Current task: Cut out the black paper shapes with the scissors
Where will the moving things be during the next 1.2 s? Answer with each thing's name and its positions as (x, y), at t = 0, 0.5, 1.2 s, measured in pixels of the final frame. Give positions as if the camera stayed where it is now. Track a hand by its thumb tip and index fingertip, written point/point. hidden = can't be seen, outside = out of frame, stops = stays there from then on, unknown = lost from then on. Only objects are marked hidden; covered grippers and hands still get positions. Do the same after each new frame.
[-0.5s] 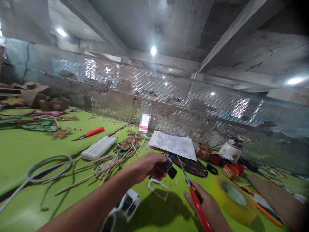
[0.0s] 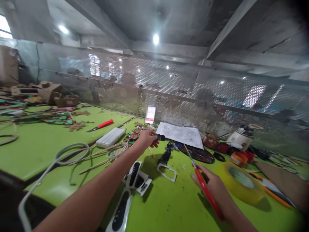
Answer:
red and yellow scissors: (199, 175) (199, 178) (205, 171)
black paper shape: (161, 137) (164, 142) (176, 147)
left hand: (160, 136)/(160, 137) (168, 143)/(167, 140) (177, 167)/(177, 169)
right hand: (193, 174)/(192, 166) (192, 175)/(191, 166) (197, 167)/(198, 161)

